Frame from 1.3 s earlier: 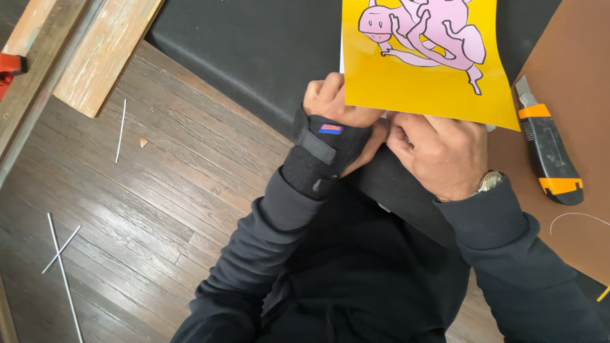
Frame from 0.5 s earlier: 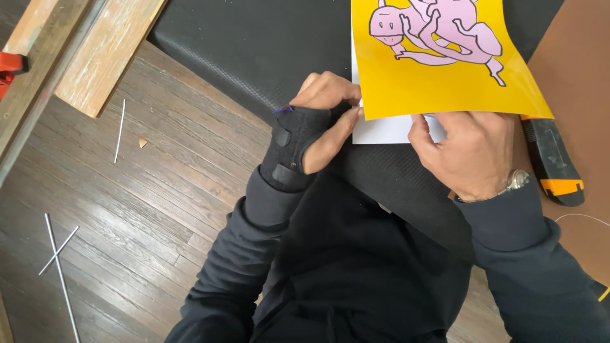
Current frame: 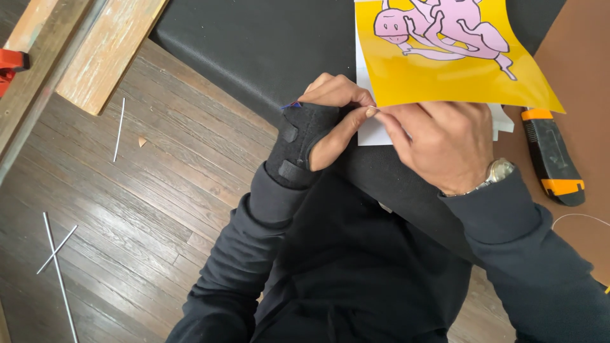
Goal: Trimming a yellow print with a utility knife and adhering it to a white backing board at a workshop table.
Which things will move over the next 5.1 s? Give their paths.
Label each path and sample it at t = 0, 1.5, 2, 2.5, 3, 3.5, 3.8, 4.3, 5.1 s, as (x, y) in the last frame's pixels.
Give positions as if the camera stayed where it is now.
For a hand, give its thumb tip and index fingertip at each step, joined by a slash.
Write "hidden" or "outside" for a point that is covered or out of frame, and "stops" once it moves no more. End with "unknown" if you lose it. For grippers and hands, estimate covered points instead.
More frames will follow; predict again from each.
thin white backing paper strip: (374, 110) (369, 103) (370, 103) (373, 100) (387, 107) (387, 103) (385, 109) (414, 111) (408, 115)
left hand: (368, 108)/(367, 105) (367, 106)/(362, 105) (367, 106)/(365, 103) (371, 108)/(365, 105) (374, 111)/(373, 107) (378, 110)/(384, 97) (383, 113)/(386, 96) (390, 121)/(393, 111) (397, 111)/(406, 98)
right hand: (380, 119)/(389, 100) (372, 101)/(378, 97) (371, 100)/(379, 99) (379, 107)/(387, 100) (396, 93)/(392, 79) (402, 116)/(405, 99) (399, 112)/(402, 94) (417, 95)/(414, 75) (422, 116)/(417, 101)

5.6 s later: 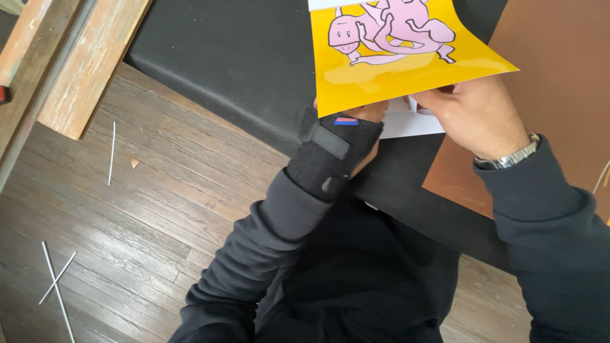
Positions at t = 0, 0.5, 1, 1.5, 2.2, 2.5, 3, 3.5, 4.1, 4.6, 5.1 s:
yellow print clamped to white backing board: (391, 29) (390, 27) (392, 28) (395, 30) (391, 29) (386, 31) (383, 29) (372, 22) (363, 15) (378, 20) (384, 19)
thin white backing paper strip: (413, 104) (422, 102) (432, 101) (440, 99) (434, 103) (438, 101) (436, 93) (435, 85) (433, 92) (433, 94) (445, 85)
left hand: (375, 110)/(388, 90) (375, 111)/(390, 88) (337, 119)/(345, 104) (348, 123)/(356, 108) (393, 115)/(403, 96) (394, 108)/(409, 83) (436, 92)/(458, 66) (427, 72)/(439, 67) (433, 82)/(425, 79) (428, 79)/(418, 74) (439, 77)/(419, 81)
right hand: (415, 92)/(411, 77) (419, 112)/(419, 94) (420, 99)/(417, 84) (457, 80)/(455, 72) (445, 107)/(445, 85) (446, 100)/(448, 80) (451, 91)/(461, 70) (443, 91)/(446, 84) (437, 93)/(440, 89) (445, 95)/(448, 91) (450, 91)/(455, 87)

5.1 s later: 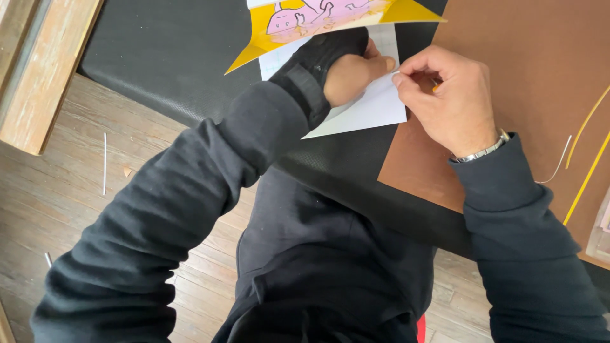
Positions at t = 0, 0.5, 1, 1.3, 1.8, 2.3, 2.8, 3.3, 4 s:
yellow print clamped to white backing board: (322, 17) (314, 16) (312, 17) (313, 17) (309, 21) (305, 41) (296, 48) (298, 46) (300, 62)
thin white backing paper strip: (395, 72) (387, 83) (378, 83) (373, 86) (362, 57) (192, 107) (181, 94) (115, 60) (154, 80)
left hand: (388, 65)/(371, 72) (378, 78)/(373, 78) (372, 72)/(365, 75) (368, 82)/(360, 82) (355, 73)/(346, 74) (165, 117)/(163, 117) (188, 137)/(182, 114) (158, 91)/(168, 69) (247, 75)/(241, 50)
right hand: (398, 78)/(403, 74) (383, 89)/(392, 79) (377, 90)/(386, 80) (374, 94)/(383, 84) (368, 99)/(372, 89) (367, 101)/(368, 81) (371, 123)/(367, 101) (399, 122)/(384, 130) (376, 78)/(372, 57)

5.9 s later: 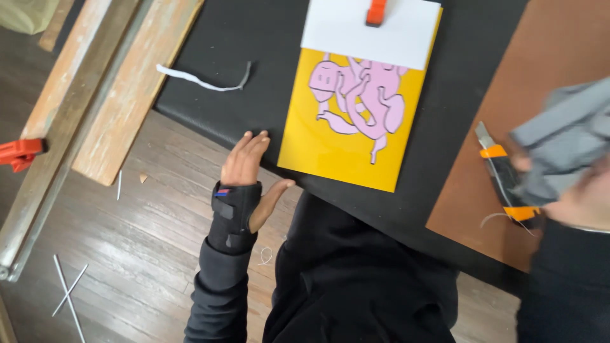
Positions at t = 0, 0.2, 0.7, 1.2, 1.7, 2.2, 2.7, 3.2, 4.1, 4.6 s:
yellow print clamped to white backing board: (362, 90) (362, 90) (362, 90) (362, 90) (362, 90) (362, 90) (362, 90) (362, 90) (354, 81) (351, 78)
gray cloth: (564, 138) (492, 148) (422, 213) (449, 244) outside outside (420, 303) (345, 125) (383, 125) (581, 215)
white sheet with grid-printed back: hidden hidden hidden outside outside outside (323, 139) (314, 129) stops
left hand: (291, 180)/(265, 140) (295, 181)/(269, 146) (385, 208)/(378, 196) (404, 230)/(401, 225) outside outside (237, 153)/(239, 122) (244, 149)/(240, 123) unknown
right hand: (602, 101)/(587, 67) (506, 155)/(496, 124) (437, 192)/(426, 175) (432, 269)/(449, 221) outside outside/(452, 330) (422, 307)/(417, 267) (369, 125)/(351, 115) (414, 144)/(396, 107) (605, 227)/(577, 204)

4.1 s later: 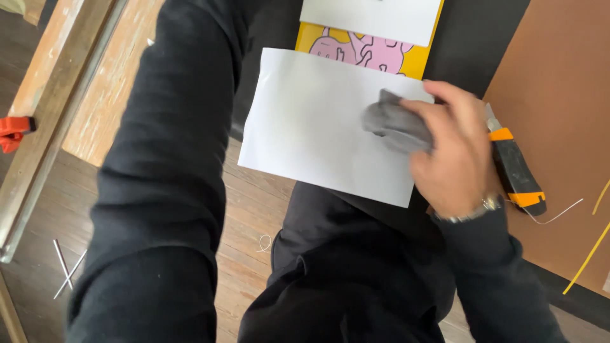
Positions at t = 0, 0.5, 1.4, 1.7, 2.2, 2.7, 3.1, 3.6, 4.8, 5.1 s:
yellow print clamped to white backing board: (361, 71) (360, 72) (233, 153) (268, 161) (304, 174) (317, 181) stops
gray cloth: (396, 124) (593, 225) (549, 217) (343, 168) (336, 158) (330, 173) (343, 173) (349, 157) (388, 123) (349, 150)
right hand: (427, 144)/(411, 105) outside/(593, 211) (580, 222)/(538, 191) (357, 161)/(363, 133) (342, 161)/(350, 147) (344, 187)/(323, 150) (365, 177)/(343, 157) (376, 162)/(352, 139) (409, 129)/(387, 112) (380, 161)/(355, 138)

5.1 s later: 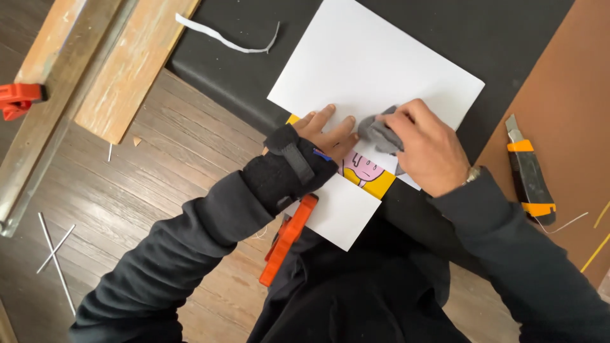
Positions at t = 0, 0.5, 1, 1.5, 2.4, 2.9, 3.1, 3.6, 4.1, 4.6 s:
gray cloth: (379, 131) (379, 110) (396, 47) (339, 77) (337, 41) (361, 21) (348, 66) (404, 33) (405, 116) (426, 129)
left hand: (339, 150)/(354, 134) (342, 156)/(352, 139) (343, 157)/(354, 139) (343, 157)/(353, 141) (344, 161)/(354, 145) (343, 158)/(352, 141) (344, 158)/(355, 143) (345, 155)/(357, 140) (346, 159)/(360, 148) (350, 161)/(363, 149)
right hand: (409, 146)/(389, 120) (397, 121)/(379, 96) (410, 64)/(394, 49) (370, 60)/(352, 46) (359, 33)/(342, 29) (382, 27)/(368, 9) (373, 68)/(352, 50) (420, 54)/(415, 38) (426, 121)/(427, 109) (432, 136)/(447, 126)

